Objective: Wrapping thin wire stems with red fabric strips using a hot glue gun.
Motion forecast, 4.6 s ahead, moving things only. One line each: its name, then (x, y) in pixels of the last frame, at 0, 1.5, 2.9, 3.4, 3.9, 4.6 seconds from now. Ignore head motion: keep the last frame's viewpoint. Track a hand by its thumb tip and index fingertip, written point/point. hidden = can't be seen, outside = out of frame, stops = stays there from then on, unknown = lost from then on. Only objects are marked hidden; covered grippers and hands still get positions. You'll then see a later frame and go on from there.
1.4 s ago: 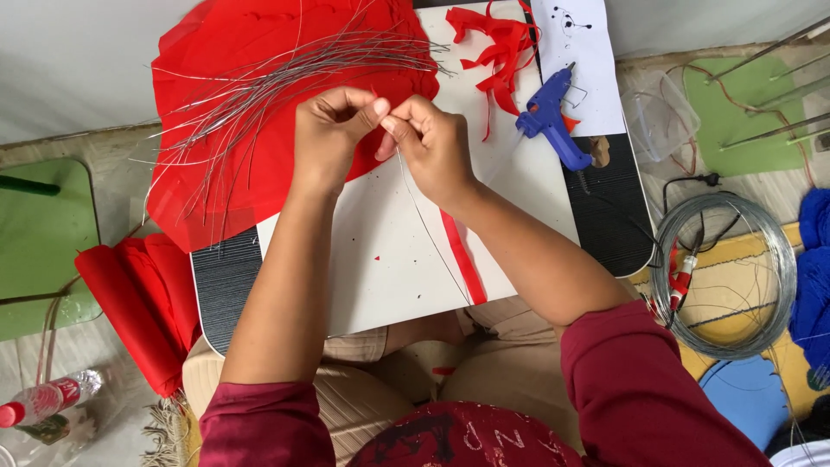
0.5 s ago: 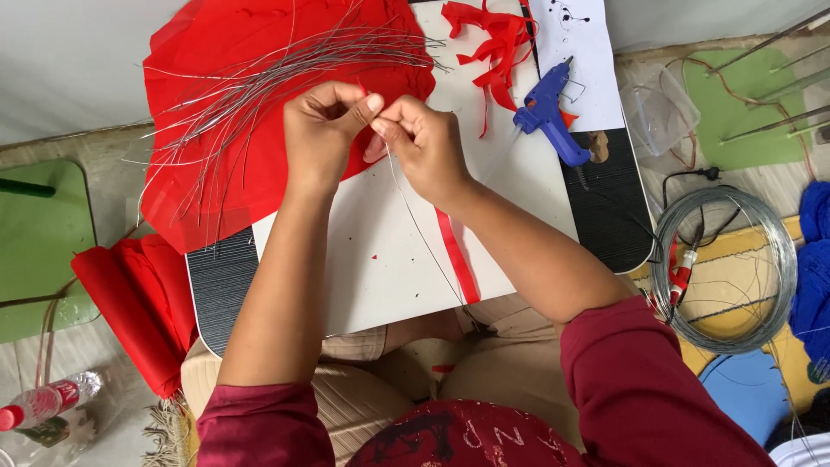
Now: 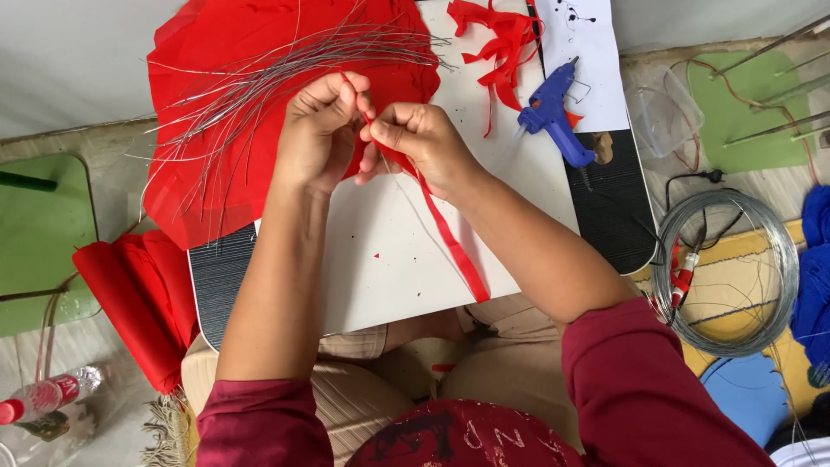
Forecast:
thin wire stem: (402, 189) (401, 210) (335, 198) (350, 196) (355, 197) (355, 186)
long red fabric strip: (451, 244) (454, 252) (392, 250) (406, 246) (409, 247) (413, 250)
left hand: (354, 87)/(368, 90) (366, 97)/(366, 94) (337, 92)/(346, 93) (367, 98)/(373, 104) (365, 93)/(371, 100) (347, 78)/(350, 84)
right hand: (372, 128)/(363, 140) (375, 125)/(376, 137) (377, 128)/(383, 136) (362, 146)/(382, 129) (368, 133)/(381, 126) (361, 162)/(365, 139)

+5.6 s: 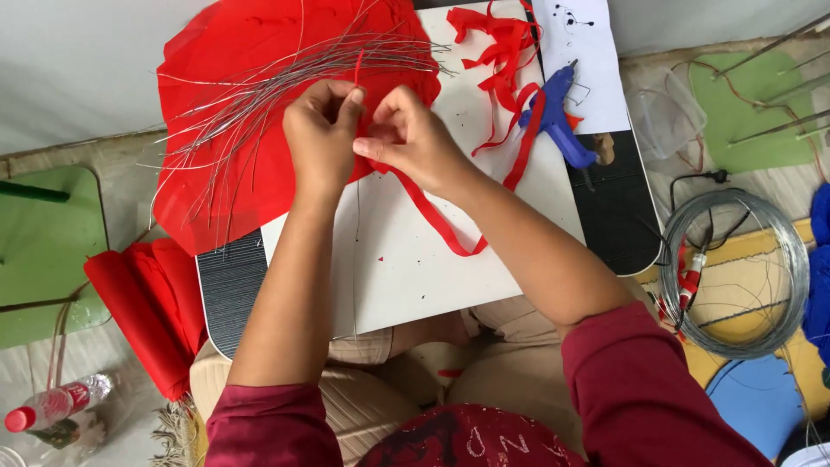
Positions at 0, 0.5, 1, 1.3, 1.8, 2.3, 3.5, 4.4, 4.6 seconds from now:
thin wire stem: (358, 195) (375, 192) (410, 180) (415, 180) (416, 186) (394, 208) (392, 198) (410, 188) (405, 185)
left hand: (358, 92)/(359, 98) (364, 93)/(364, 95) (361, 97)/(365, 102) (362, 107)/(364, 119) (357, 91)/(370, 66) (349, 90)/(353, 92) (357, 100)/(364, 91) (360, 97)/(362, 99) (360, 93)/(363, 87)
right hand: (356, 146)/(381, 125) (371, 123)/(385, 130) (381, 117)/(395, 130) (378, 131)/(383, 148) (393, 121)/(394, 127) (373, 137)/(378, 152) (374, 133)/(362, 143) (383, 134)/(398, 147) (379, 133)/(398, 142)

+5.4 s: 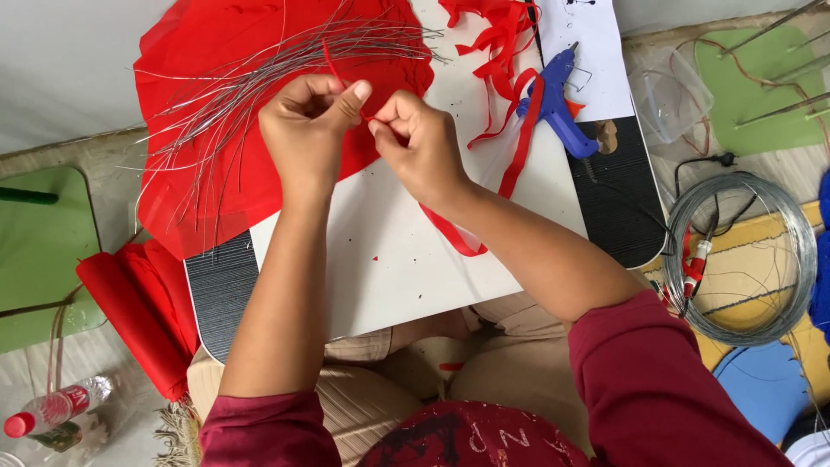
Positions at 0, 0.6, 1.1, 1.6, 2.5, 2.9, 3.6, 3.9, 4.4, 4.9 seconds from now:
thin wire stem: (402, 169) (393, 192) (398, 171) (381, 181) (389, 177) (395, 178) (392, 171) (375, 181) (369, 161) (381, 152)
left hand: (363, 83)/(346, 95) (333, 88)/(351, 74) (310, 71)/(315, 91) (307, 98)/(310, 73) (308, 72)/(310, 66) (352, 82)/(356, 88) (352, 87)/(355, 89) (326, 80)/(327, 79) (297, 71)/(299, 74) (330, 73)/(335, 77)
right hand: (374, 123)/(389, 139) (361, 137)/(378, 145) (368, 135)/(376, 148) (354, 149)/(369, 156) (357, 138)/(373, 155) (372, 129)/(385, 144) (370, 123)/(383, 137) (355, 136)/(357, 150) (349, 142)/(357, 162) (366, 121)/(372, 141)

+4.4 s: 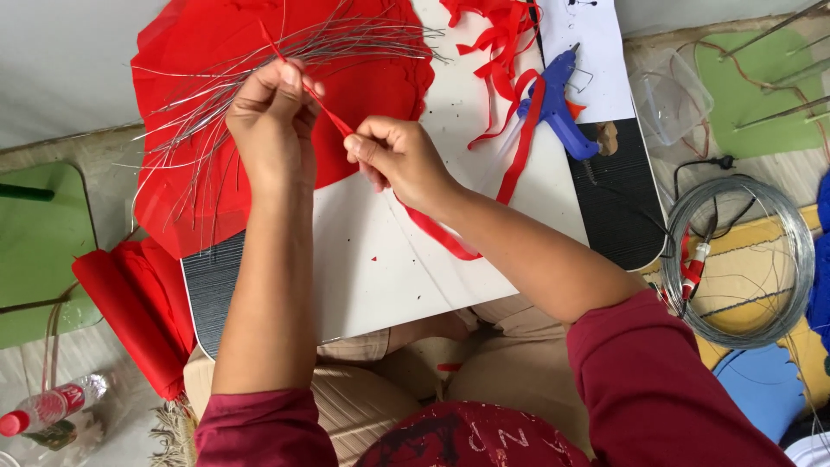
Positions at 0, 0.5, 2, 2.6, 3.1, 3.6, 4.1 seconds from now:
thin wire stem: (370, 161) (382, 152) (394, 156) (377, 146) (382, 143) (396, 153) (393, 157)
long red fabric strip: (472, 256) (467, 250) (461, 237) (470, 253) (472, 248) (466, 238) (466, 245)
left hand: (297, 69)/(299, 72) (331, 72)/(335, 76) (360, 92)/(356, 98) (353, 96)/(359, 96) (357, 83)/(363, 87) (356, 89)/(357, 80) (329, 69)/(348, 58)
right hand: (349, 142)/(357, 162) (366, 121)/(372, 141) (373, 122)/(381, 135) (372, 123)/(371, 137) (374, 110)/(368, 124) (368, 124)/(384, 141) (368, 126)/(386, 143)

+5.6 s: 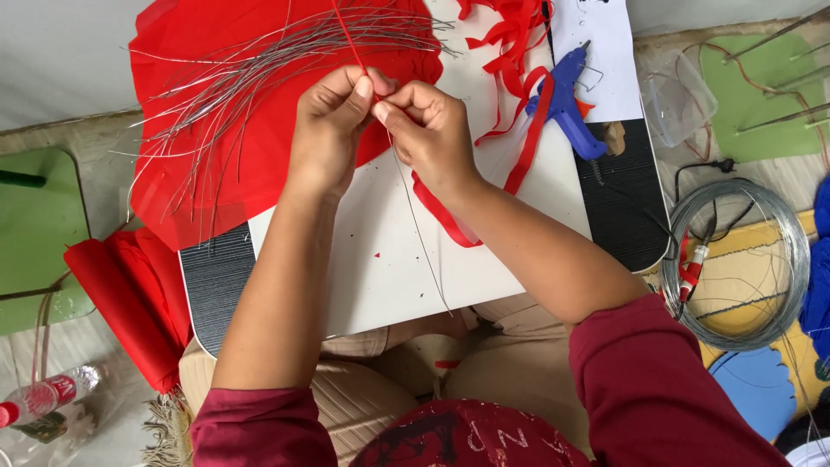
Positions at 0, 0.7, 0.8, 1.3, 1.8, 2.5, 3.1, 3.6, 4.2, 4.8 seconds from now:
thin wire stem: (393, 148) (412, 151) (410, 162) (406, 142) (422, 136) (382, 164) (385, 173) (401, 180) (418, 178) (422, 174)
left hand: (370, 82)/(384, 90) (362, 77)/(348, 47) (278, 39)/(271, 14) (298, 49)/(305, 50) (306, 50)/(316, 50) (334, 66)/(321, 65) (371, 82)/(354, 67) (378, 91)/(373, 73) (332, 61)/(345, 59) (325, 57)/(347, 57)
right hand: (381, 107)/(384, 119) (392, 109)/(392, 125) (386, 120)/(392, 130) (389, 123)/(395, 137) (400, 113)/(397, 118) (381, 118)/(382, 134) (385, 153)/(383, 154) (367, 135)/(371, 152) (373, 126)/(374, 159) (376, 126)/(379, 158)

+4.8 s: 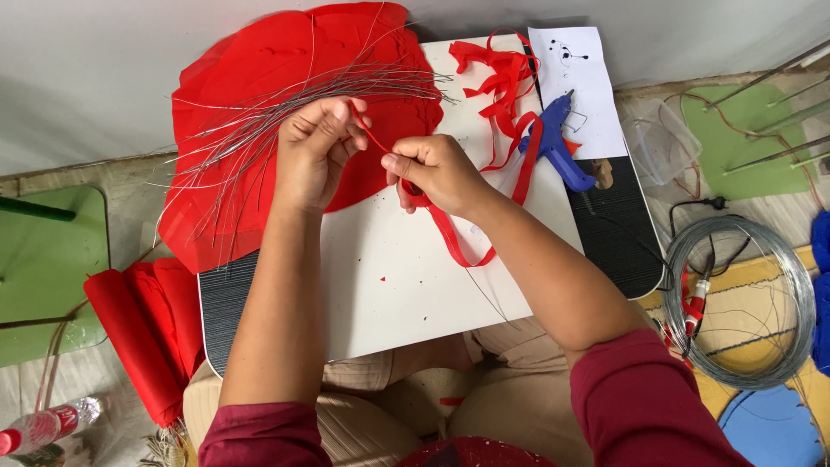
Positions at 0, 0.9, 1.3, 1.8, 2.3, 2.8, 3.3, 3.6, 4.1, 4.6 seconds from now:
thin wire stem: (425, 201) (426, 186) (436, 181) (438, 186) (392, 202) (403, 238) (416, 216) (404, 223) (393, 233) (391, 196)
long red fabric strip: (472, 265) (471, 266) (474, 265) (477, 264) (475, 258) (461, 252) (463, 255) (460, 256) (454, 259) (452, 257)
left hand: (344, 103)/(362, 103) (342, 107)/(351, 105) (351, 113)/(348, 108) (340, 117)/(351, 106) (313, 90)/(320, 92) (347, 131)/(343, 127) (353, 133)/(352, 136) (365, 138)/(356, 148) (354, 135)/(341, 141) (333, 123)/(315, 139)
right hand: (386, 159)/(387, 187) (390, 152)/(396, 176) (398, 142)/(401, 164) (397, 143)/(399, 170) (403, 136)/(388, 173) (392, 202)/(388, 202) (392, 189)/(388, 174) (378, 192)/(381, 187) (372, 206)/(367, 200) (400, 199)/(403, 184)

